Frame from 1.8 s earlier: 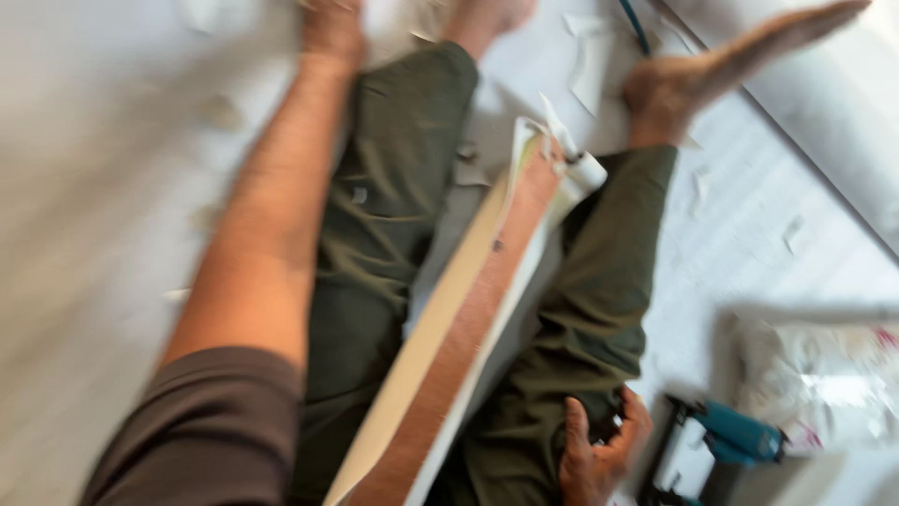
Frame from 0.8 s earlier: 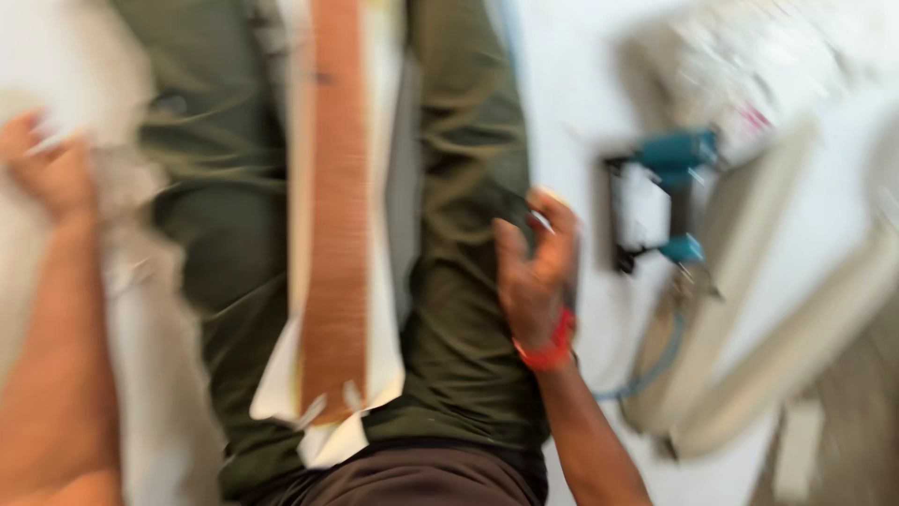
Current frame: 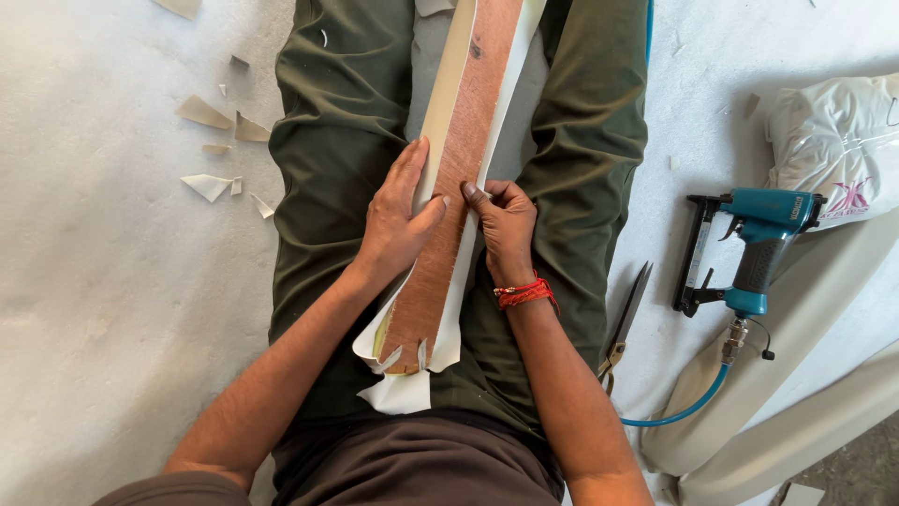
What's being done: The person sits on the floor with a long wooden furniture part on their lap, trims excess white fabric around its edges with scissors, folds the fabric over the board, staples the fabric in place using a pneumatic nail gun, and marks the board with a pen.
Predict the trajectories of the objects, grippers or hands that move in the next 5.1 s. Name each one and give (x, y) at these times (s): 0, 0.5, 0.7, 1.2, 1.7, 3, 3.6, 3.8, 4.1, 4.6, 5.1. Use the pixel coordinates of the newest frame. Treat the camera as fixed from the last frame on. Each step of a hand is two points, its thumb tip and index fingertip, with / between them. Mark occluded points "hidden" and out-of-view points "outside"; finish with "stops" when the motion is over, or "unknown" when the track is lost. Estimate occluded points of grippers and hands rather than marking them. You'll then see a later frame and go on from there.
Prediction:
long wooden board wrapped in white fabric: (471, 112) (460, 113) (456, 113) (457, 114) (454, 112) (470, 115) (477, 112) (476, 110) (486, 120) (485, 125) (477, 126)
left hand: (443, 199)/(420, 138) (442, 193)/(425, 134) (438, 190)/(421, 135) (438, 162)/(435, 153) (437, 162)/(434, 156) (478, 218)/(479, 205) (456, 72)/(454, 50) (465, 79)/(450, 44) (487, 100)/(472, 53) (493, 108)/(484, 56) (496, 152)/(483, 87)
right hand: (468, 186)/(477, 187) (460, 170)/(469, 175) (456, 168)/(467, 173) (459, 162)/(468, 166) (458, 164)/(464, 168) (496, 75)/(492, 123) (506, 89)/(489, 131) (509, 92)/(489, 132) (520, 94)/(490, 132) (517, 101)/(485, 120) (505, 98)/(474, 106)

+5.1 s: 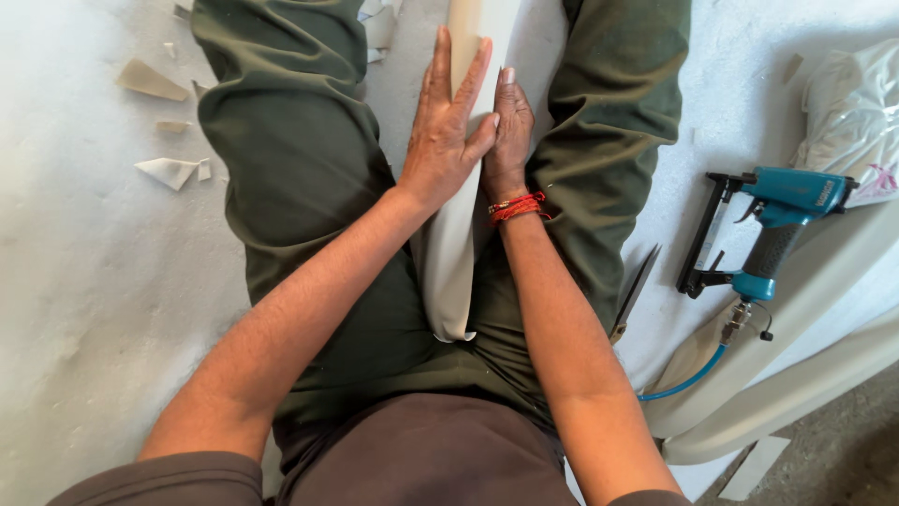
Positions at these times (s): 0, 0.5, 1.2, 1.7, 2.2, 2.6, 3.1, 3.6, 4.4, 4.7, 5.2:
long wooden board wrapped in white fabric: (482, 96) (484, 103) (474, 109) (469, 102) (471, 91) (460, 89) (568, 264) (587, 275) (572, 294) (571, 297) (566, 281)
teal pneumatic staple gun: (768, 226) (768, 226) (768, 226) (768, 226) (768, 226) (768, 226) (768, 226) (764, 226) (658, 335) (653, 339) (744, 322)
left hand: (500, 119)/(488, 43) (491, 131)/(482, 56) (484, 147)/(476, 77) outside (492, 97)/(457, 14) (474, 108)/(422, 23) (546, 249)/(582, 156) (572, 271)/(629, 197) (586, 284)/(635, 211) (585, 290)/(633, 210) (559, 273)/(612, 186)
right hand: (514, 57)/(477, 65) (512, 97)/(476, 117) (509, 55)/(471, 70) (506, 53)/(469, 81) (503, 47)/(472, 76) (486, 42)/(462, 66) (743, 250)/(785, 250) (752, 207)/(749, 211) (635, 361)/(645, 339) (621, 366)/(630, 343) (708, 321)/(722, 321)

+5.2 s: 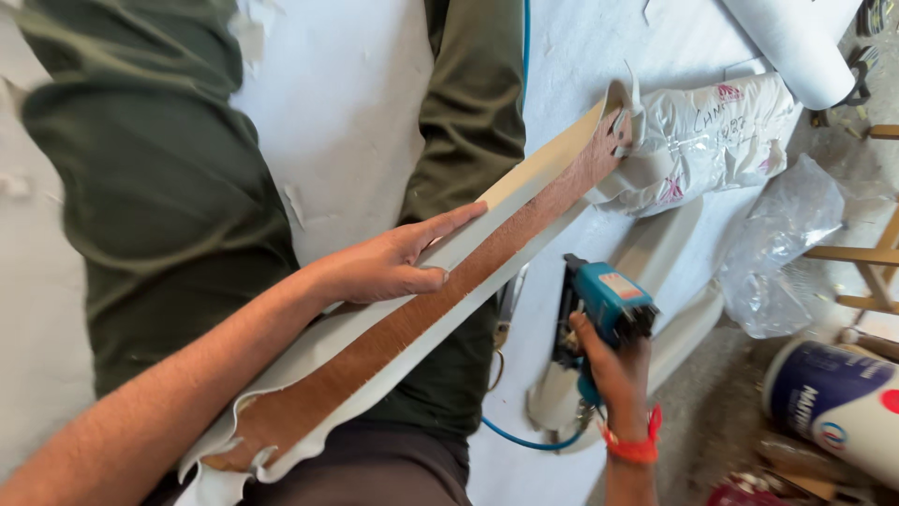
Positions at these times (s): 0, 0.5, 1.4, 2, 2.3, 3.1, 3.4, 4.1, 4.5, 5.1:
long wooden board wrapped in white fabric: (442, 288) outside (354, 171) (378, 170) (378, 158) (368, 151) (377, 153) (368, 149) (371, 144) (356, 152)
teal pneumatic staple gun: (601, 316) (541, 287) stops
left hand: (435, 280)/(476, 196) (269, 83)/outside (326, 196)/(313, 135) (382, 220)/(348, 133) (393, 209)/(365, 120) (354, 120)/(342, 81) (371, 71)/(359, 36) (383, 112)/(364, 49) (394, 140)/(385, 64) (372, 162)/(361, 92)
right hand: (574, 318)/(585, 317) (501, 293)/(470, 286) (406, 41)/(364, 46) (428, 126)/(400, 137) (409, 81)/(400, 126) (414, 84)/(381, 108) (425, 97)/(390, 104) (405, 98)/(376, 126) (413, 101)/(375, 97) (389, 119)/(361, 151)

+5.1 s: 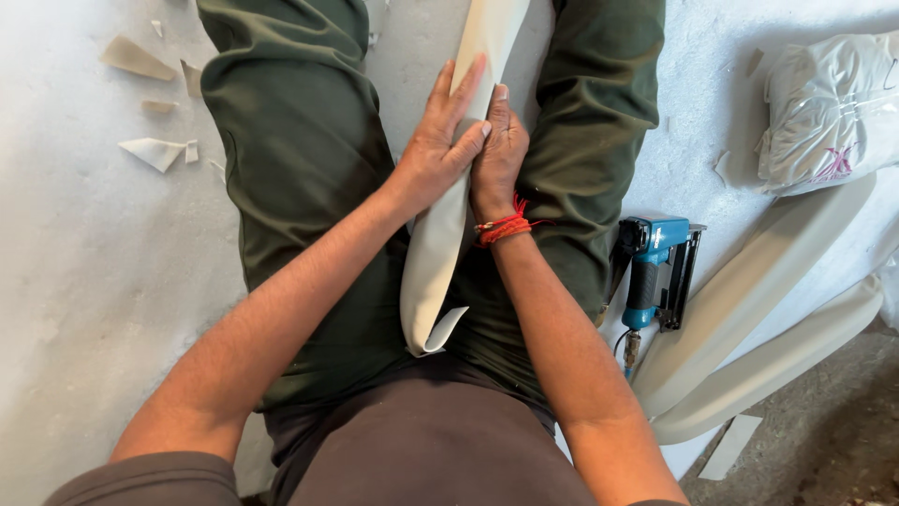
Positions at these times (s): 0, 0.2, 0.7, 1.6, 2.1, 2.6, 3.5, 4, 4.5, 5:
long wooden board wrapped in white fabric: (472, 119) (474, 122) (470, 112) (489, 93) (473, 115) (484, 107) (532, 171) (590, 194) (585, 189) (593, 190)
teal pneumatic staple gun: (655, 267) (655, 267) (655, 267) (655, 267) (655, 267) (655, 267) (655, 267) (699, 273) (646, 267) (660, 283)
left hand: (487, 130)/(482, 56) (485, 146)/(491, 73) (482, 160)/(488, 86) (537, 20)/outside (486, 154)/(461, 78) (498, 62)/(470, 5) (523, 156)/(539, 70) (588, 199)/(604, 121) (570, 213)/(592, 121) (578, 212)/(599, 120)
right hand: (508, 85)/(475, 118) (511, 82)/(478, 117) (515, 30)/(488, 73) (524, 39)/(492, 58) (524, 31)/(484, 65) (524, 44)/(489, 78) (651, 222)/(691, 223) (671, 268)/(695, 251) (621, 304)/(626, 286) (647, 315)/(657, 297)

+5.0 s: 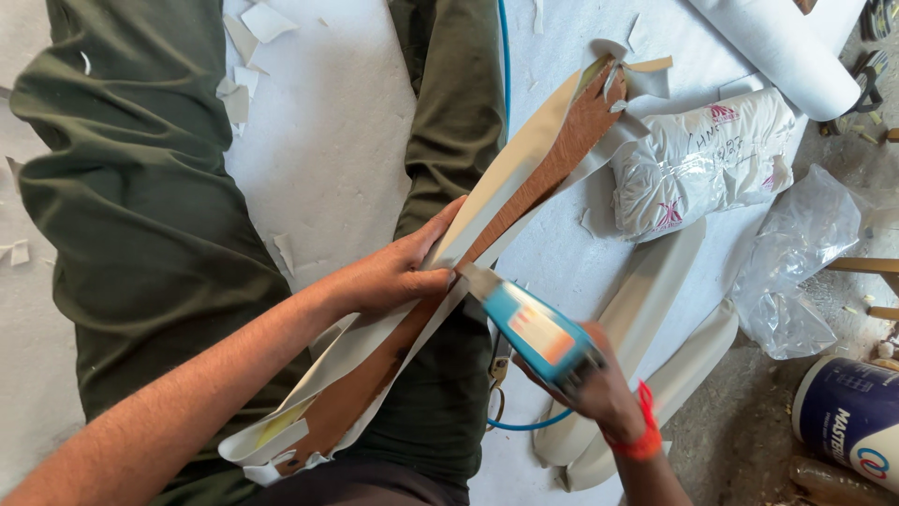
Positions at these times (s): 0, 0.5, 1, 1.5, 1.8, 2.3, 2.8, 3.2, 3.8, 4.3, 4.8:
long wooden board wrapped in white fabric: (461, 256) (345, 203) (337, 228) (346, 217) (353, 220) (338, 225) (336, 220) (324, 235) (332, 239) (345, 233) (347, 221)
teal pneumatic staple gun: (534, 335) (557, 279) (542, 293) stops
left hand: (448, 278)/(461, 192) (338, 204)/(333, 138) (314, 338)/(287, 254) (308, 369)/(298, 277) (325, 346)/(310, 269) (310, 336)/(301, 259) (308, 333)/(296, 256) (259, 366)/(275, 256) (261, 398)/(269, 306) (244, 368)/(268, 322) (243, 362)/(272, 322)
right hand: (527, 366)/(534, 347) (534, 296)/(581, 261) (366, 352)/(382, 291) (330, 402)/(358, 307) (342, 380)/(364, 303) outside outside (427, 401)/(420, 359) (340, 371)/(347, 332) (374, 327)/(373, 332) (370, 327)/(370, 329)

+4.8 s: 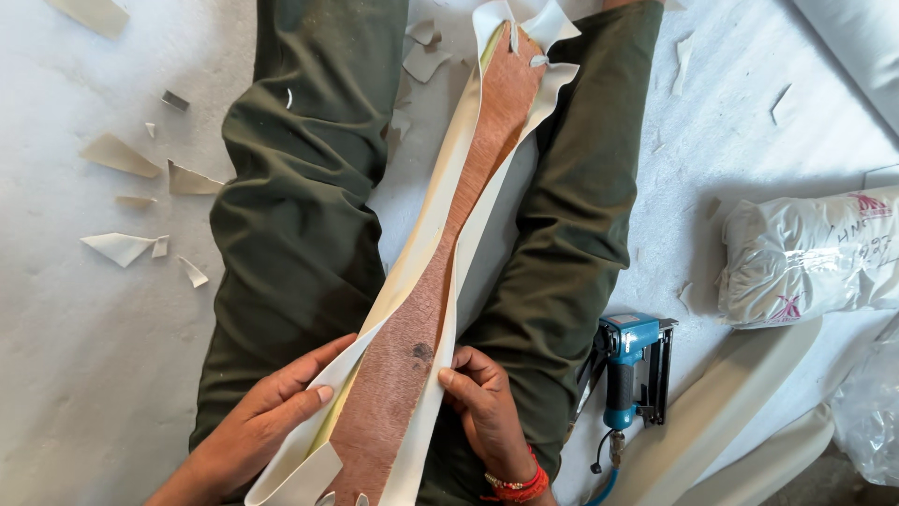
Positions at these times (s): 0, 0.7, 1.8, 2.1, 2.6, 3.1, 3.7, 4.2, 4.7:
long wooden board wrapped in white fabric: (442, 260) (444, 264) (435, 276) (434, 275) (434, 271) (428, 276) (246, 256) (168, 332) (92, 370)
left hand: (327, 389)/(355, 348) (332, 405)/(354, 343) outside/(324, 391) outside/(327, 388) outside/(333, 385) outside/(329, 395) outside outside outside
right hand: (446, 371)/(445, 373) (454, 370)/(452, 368) (447, 362)/(448, 363) (434, 360)/(440, 353) (446, 322)/(455, 330) (457, 280)/(441, 266) (336, 266)/(298, 246) (285, 348)/(241, 339) (412, 388)/(408, 378)

